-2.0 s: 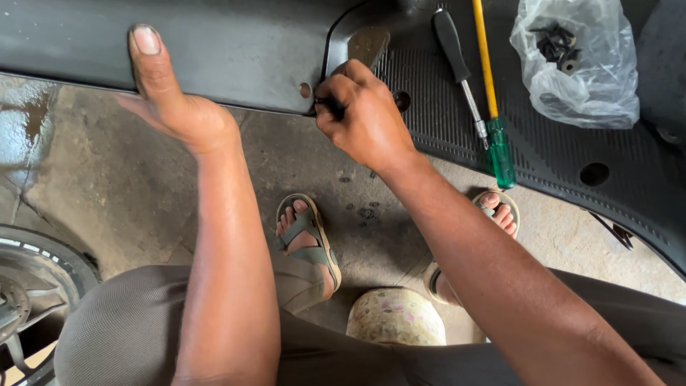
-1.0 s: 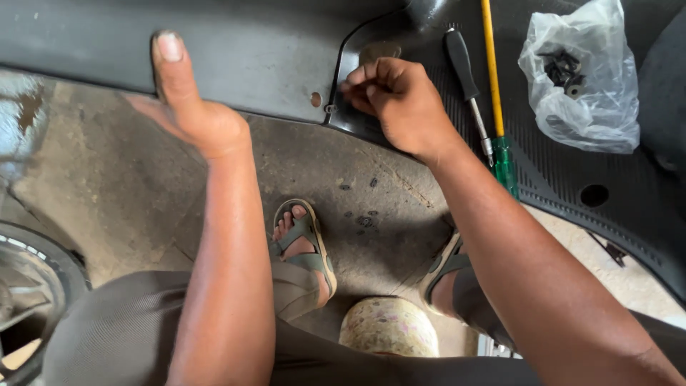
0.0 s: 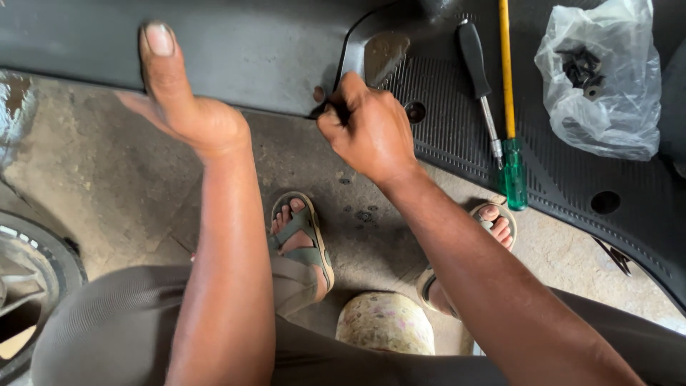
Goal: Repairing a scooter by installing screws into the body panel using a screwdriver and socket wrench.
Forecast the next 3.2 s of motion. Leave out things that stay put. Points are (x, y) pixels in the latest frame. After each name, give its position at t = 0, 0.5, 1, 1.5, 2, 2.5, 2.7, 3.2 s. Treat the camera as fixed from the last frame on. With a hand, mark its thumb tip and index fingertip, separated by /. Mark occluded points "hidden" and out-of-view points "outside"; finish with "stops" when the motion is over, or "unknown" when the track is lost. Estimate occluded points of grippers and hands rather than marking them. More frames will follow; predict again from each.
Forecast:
left hand: (163, 41)/(152, 15) (167, 52)/(113, 24) (165, 47)/(138, 25) (167, 55)/(131, 28) (162, 53)/(119, 32) (167, 59)/(113, 44) (168, 64)/(114, 49) (163, 56)/(119, 42)
right hand: (331, 107)/(342, 104) (397, 99)/(382, 83) (355, 105)/(356, 101) (347, 106)/(351, 109) (346, 108)/(350, 112) (338, 110)/(333, 101) (326, 115)/(328, 98) (326, 111)/(329, 101)

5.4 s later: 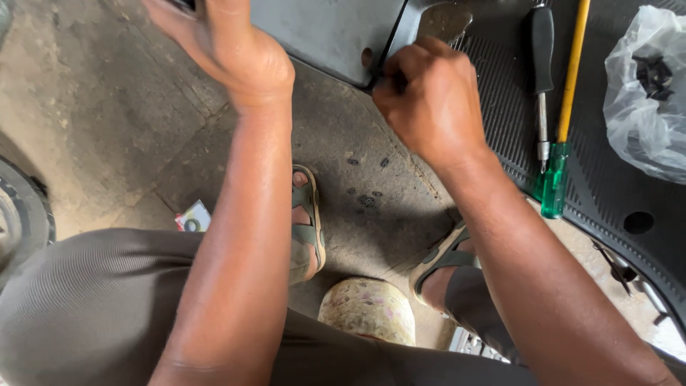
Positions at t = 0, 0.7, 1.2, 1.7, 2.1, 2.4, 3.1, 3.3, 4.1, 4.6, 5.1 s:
black-handled socket screwdriver: (541, 88) (541, 88) (541, 88) (541, 88) (541, 88) (541, 88) (520, 48) (515, 38) (465, 64) (452, 59) (450, 60)
right hand: (393, 79)/(394, 70) (391, 66)/(391, 57) (410, 54)/(403, 44) (373, 67)/(376, 52) (367, 132)/(370, 61) (523, 128)/(595, 100) (507, 27)/outside outside (499, 79)/(492, 72) (510, 50)/(490, 88) (501, 56)/(498, 78)

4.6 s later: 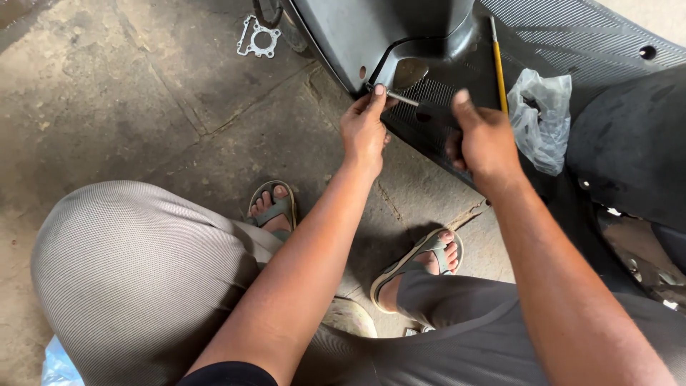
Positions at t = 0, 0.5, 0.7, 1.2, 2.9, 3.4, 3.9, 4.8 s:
black-handled socket screwdriver: (424, 106) (424, 106) (424, 100) (424, 100) (434, 118) (443, 121) (447, 134) (370, 219)
right hand: (459, 99)/(447, 123) (455, 99)/(452, 116) (440, 112)/(448, 96) (438, 108)/(454, 95) (434, 133)/(440, 114) (434, 140)/(442, 125) (456, 147)/(466, 134) (381, 217)/(388, 209)

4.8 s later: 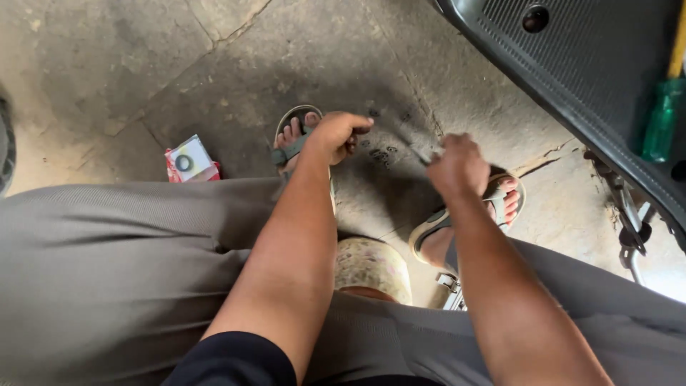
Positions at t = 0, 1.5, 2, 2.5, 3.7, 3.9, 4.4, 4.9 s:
black-handled socket screwdriver: (420, 153) (408, 180) stops
small metal clip nut: hidden (389, 112) (390, 112) (390, 112) (382, 125) (388, 121) (382, 128) (379, 127)
left hand: (369, 120)/(361, 128) (383, 115)/(382, 106) (385, 116)/(383, 108) (385, 113)/(384, 106) (378, 129)/(378, 120) (389, 130)/(390, 121) (375, 126)/(375, 115) (378, 131)/(375, 120)
right hand: (436, 157)/(447, 146) (395, 118)/(395, 107) (396, 120)/(395, 109) (395, 120)/(395, 109) (394, 140)/(397, 126) (392, 125)/(391, 123) (392, 129)/(391, 131) (384, 132)/(384, 130)

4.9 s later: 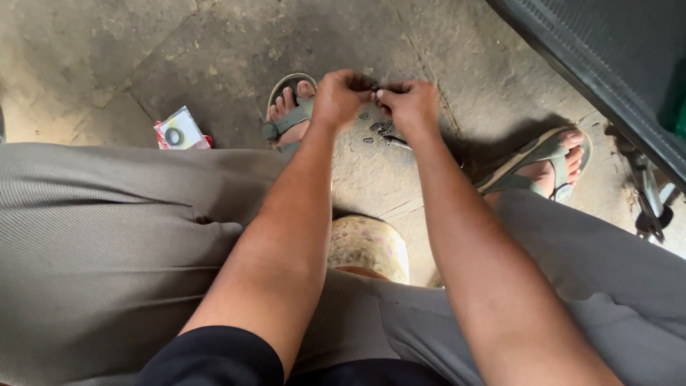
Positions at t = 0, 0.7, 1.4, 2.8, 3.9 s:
small metal clip nut: (375, 90) (371, 80) (368, 76) (397, 88) hidden
left hand: (374, 95)/(372, 83) (368, 85)/(363, 76) (368, 82)/(361, 72) (380, 114)/(372, 109) (391, 82)/(393, 67)
right hand: (380, 95)/(380, 93) (377, 87)/(375, 71) (374, 86)/(372, 75) (402, 98)/(405, 94) (404, 92)/(411, 83)

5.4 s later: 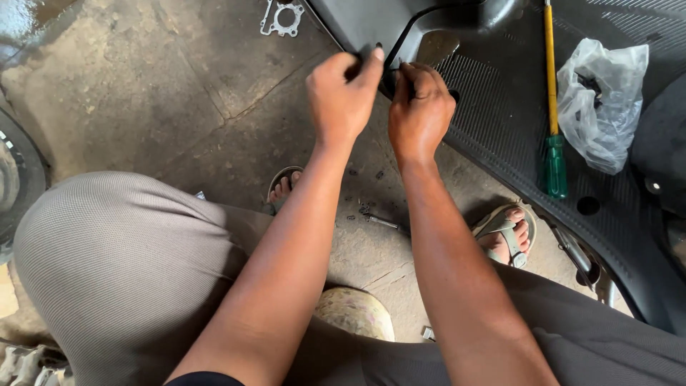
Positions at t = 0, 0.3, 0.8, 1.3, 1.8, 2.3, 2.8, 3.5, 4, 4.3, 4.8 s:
black-handled socket screwdriver: (393, 225) (393, 225) (393, 225) (393, 225) (393, 225) (393, 225) (394, 227) (454, 121) (461, 76) (457, 77) (453, 71)
left hand: (378, 49)/(363, 70) (378, 47)/(372, 75) (397, 51)/(384, 66) (387, 56)/(379, 63) (386, 59)/(375, 65) (384, 65)/(372, 70) (389, 65)/(382, 68) (392, 56)/(381, 65) stops
right hand: (401, 72)/(405, 65) (403, 69)/(406, 63) (397, 68)/(399, 66) (394, 69)/(394, 56) (395, 69)/(397, 67) (394, 64)/(394, 85) (412, 230)/(414, 228) (476, 129)/(475, 115) (479, 87)/(477, 64) (475, 87)/(473, 66) (476, 80)/(472, 59)

